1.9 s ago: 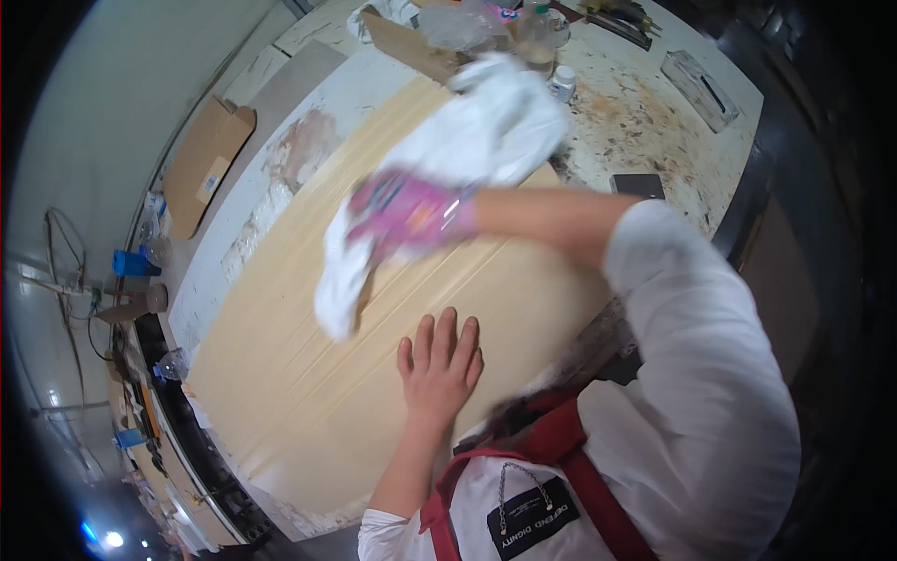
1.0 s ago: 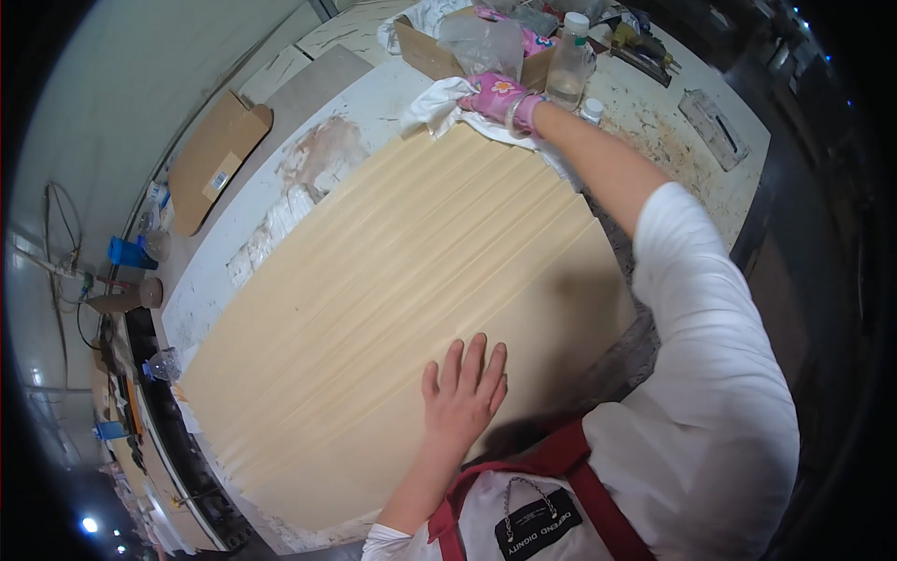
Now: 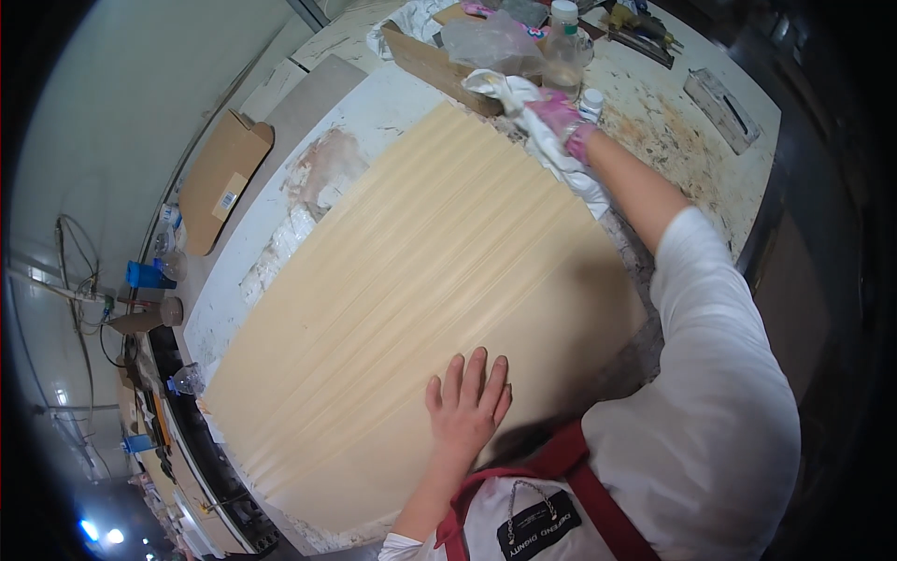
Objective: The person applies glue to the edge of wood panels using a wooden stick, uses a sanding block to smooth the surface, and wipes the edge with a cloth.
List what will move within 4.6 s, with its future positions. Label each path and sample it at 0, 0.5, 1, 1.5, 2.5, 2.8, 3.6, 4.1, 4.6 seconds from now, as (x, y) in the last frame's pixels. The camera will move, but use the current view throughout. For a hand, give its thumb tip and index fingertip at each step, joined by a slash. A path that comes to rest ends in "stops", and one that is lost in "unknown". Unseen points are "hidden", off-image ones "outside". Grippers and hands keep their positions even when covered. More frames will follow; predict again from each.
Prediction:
white cloth: (540, 129) (533, 121) (530, 126) (512, 132) (417, 217) (240, 408) (249, 468) (267, 442) (231, 486)
left hand: (502, 385)/(499, 361) (502, 386)/(497, 362) (502, 386)/(497, 362) (500, 386)/(495, 363) (371, 476)/(347, 460) (374, 462)/(354, 447) (336, 497)/(306, 492) (305, 456)/(281, 445) (239, 494)/(231, 487)
right hand: (513, 103)/(527, 99) (510, 89)/(512, 89) (512, 99)/(516, 87) (496, 117)/(493, 98) (436, 240)/(438, 197) (270, 433)/(259, 418) (281, 469)/(269, 452) (350, 422)/(338, 378) (378, 380)/(366, 355)

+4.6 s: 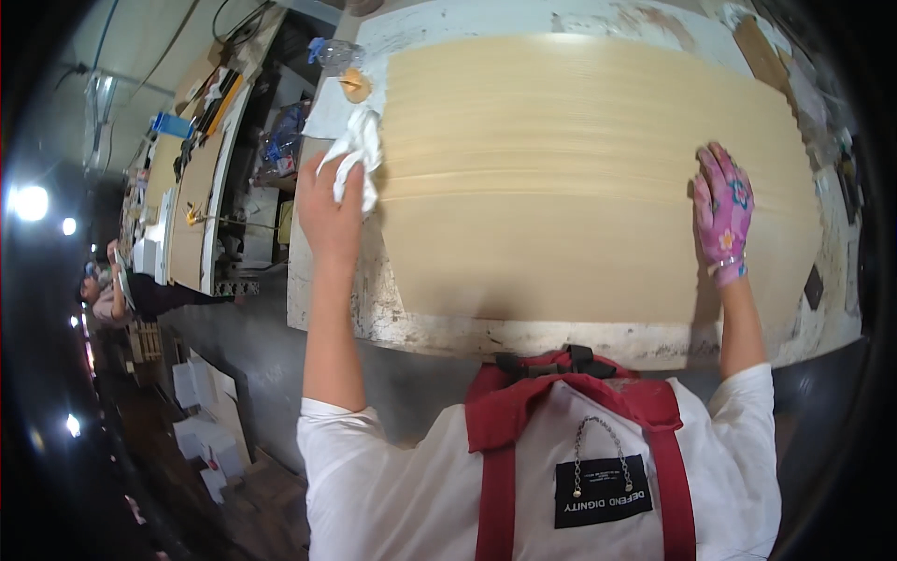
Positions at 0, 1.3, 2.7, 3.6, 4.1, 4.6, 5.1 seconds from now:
white cloth: (359, 151) (519, 124) (407, 160) (390, 104) (376, 115) (369, 123) (372, 74)
left hand: (361, 169)/(354, 154) (535, 173)/(548, 146) (445, 205)/(439, 178) (392, 109)/(373, 93) (387, 105)/(373, 98) (377, 106)/(370, 104) (377, 58)/(365, 53)
right hand: (703, 179)/(707, 155) (701, 177)/(707, 156) (702, 175)/(705, 154) (696, 128)/(702, 99) stops

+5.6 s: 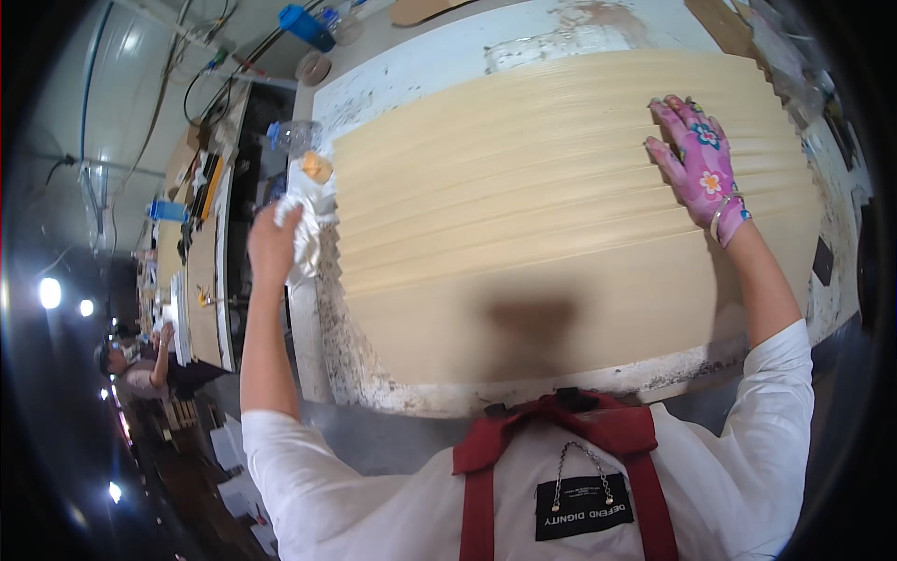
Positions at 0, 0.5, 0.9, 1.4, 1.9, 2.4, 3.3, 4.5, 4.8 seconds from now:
white cloth: (306, 229) (442, 102) (450, 101) (419, 114) (325, 193) (525, 147) (451, 346) (495, 340) (496, 340)
gray sanding block: hidden (325, 203) (325, 203) (325, 203) (325, 203) (325, 203) hidden (541, 165) (542, 161)
left hand: (297, 209)/(283, 203) (449, 95)/(440, 78) (444, 84)/(433, 72) (420, 96)/(402, 75) (320, 202)/(311, 197) (535, 176)/(542, 156) (511, 355)/(510, 336) (508, 348)/(507, 332) (508, 347)/(506, 334)

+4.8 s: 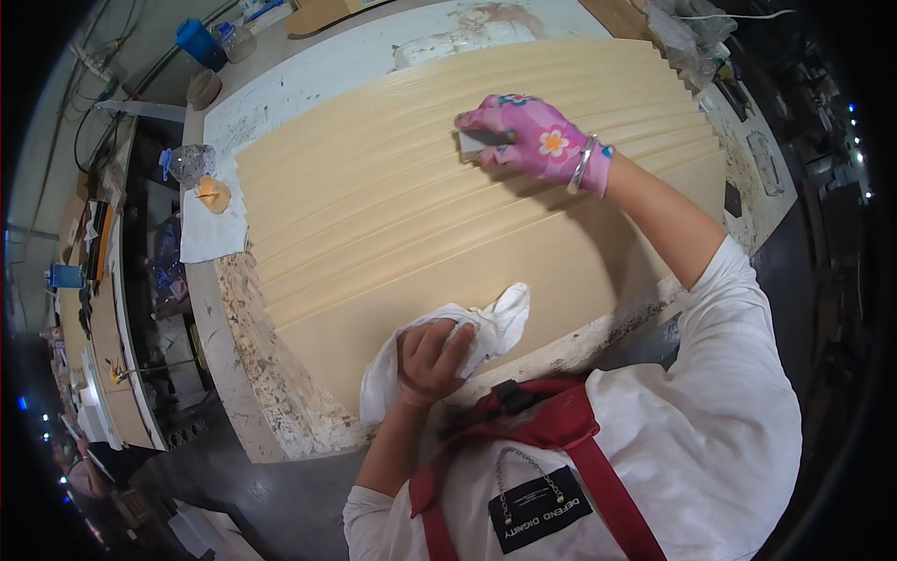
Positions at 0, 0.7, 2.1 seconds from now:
gray sanding block: (479, 140) (491, 133) (518, 132)
right hand: (494, 156)/(474, 124) (487, 150)/(481, 113) (511, 143)/(514, 110)

